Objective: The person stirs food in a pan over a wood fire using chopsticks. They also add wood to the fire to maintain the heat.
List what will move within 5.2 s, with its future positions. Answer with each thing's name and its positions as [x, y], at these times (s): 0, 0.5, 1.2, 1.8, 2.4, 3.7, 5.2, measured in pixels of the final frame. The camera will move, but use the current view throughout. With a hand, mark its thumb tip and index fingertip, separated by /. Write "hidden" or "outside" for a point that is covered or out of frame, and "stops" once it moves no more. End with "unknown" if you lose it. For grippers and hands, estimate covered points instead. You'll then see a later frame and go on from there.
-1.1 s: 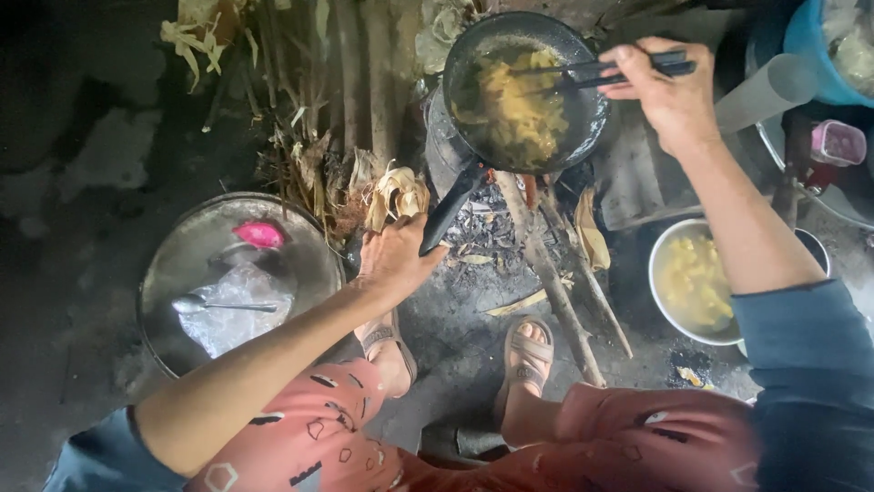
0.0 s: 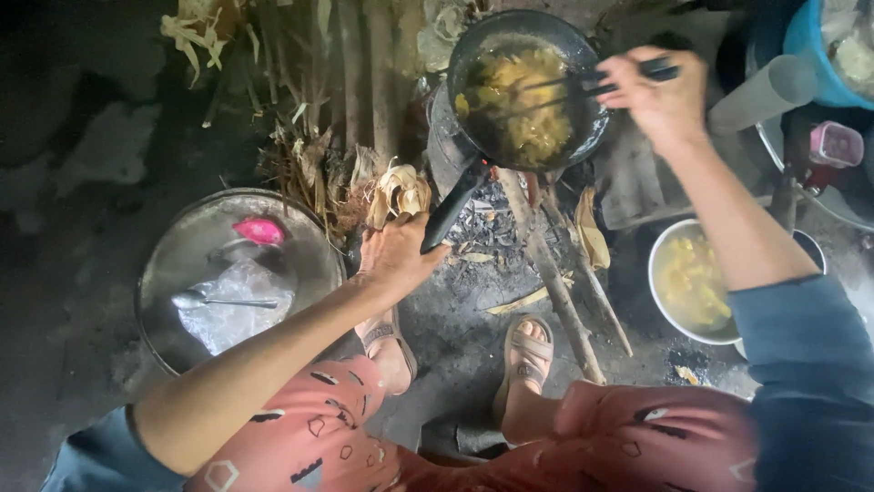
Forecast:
black chopsticks: [590, 85] [602, 77] [578, 88] [605, 77] [640, 68] [572, 95] [619, 72]
right hand: [602, 62]/[597, 70] [612, 53]/[606, 57] [588, 70]/[582, 72] [618, 64]/[618, 72] [648, 49]/[645, 59] [583, 75]/[576, 79] [612, 59]/[608, 66]

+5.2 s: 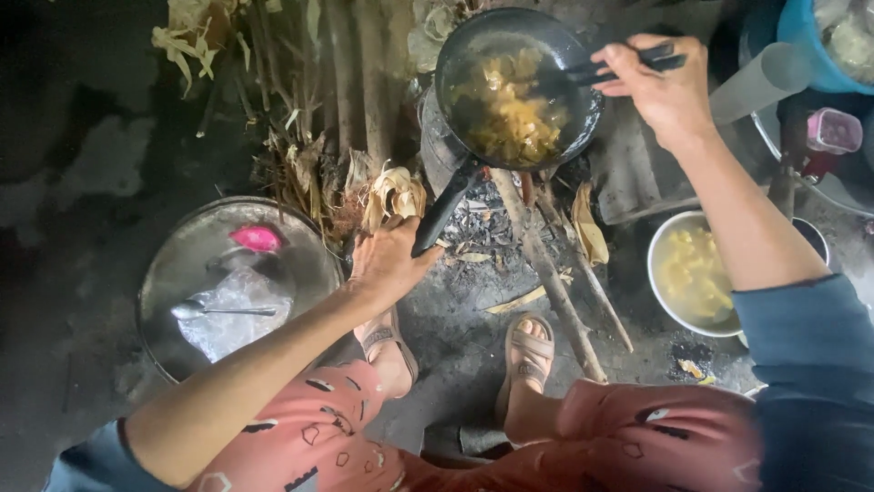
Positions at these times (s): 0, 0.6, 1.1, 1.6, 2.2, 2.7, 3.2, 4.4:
black chopsticks: [608, 70] [610, 91] [620, 63] [580, 57] [548, 63] [615, 51] [586, 82] [567, 103]
left hand: [439, 251]/[426, 231] [443, 248]/[425, 230] [441, 248]/[421, 230] [441, 252]/[421, 232] [438, 254]/[424, 232] [438, 252]/[424, 227] [440, 253]/[421, 242] [426, 224]/[401, 194]
right hand: [600, 57]/[596, 65] [617, 64]/[615, 76] [636, 39]/[630, 55] [588, 40]/[579, 54] [540, 50]/[537, 53] [613, 32]/[616, 49] [594, 58]/[587, 65] [566, 98]/[559, 97]

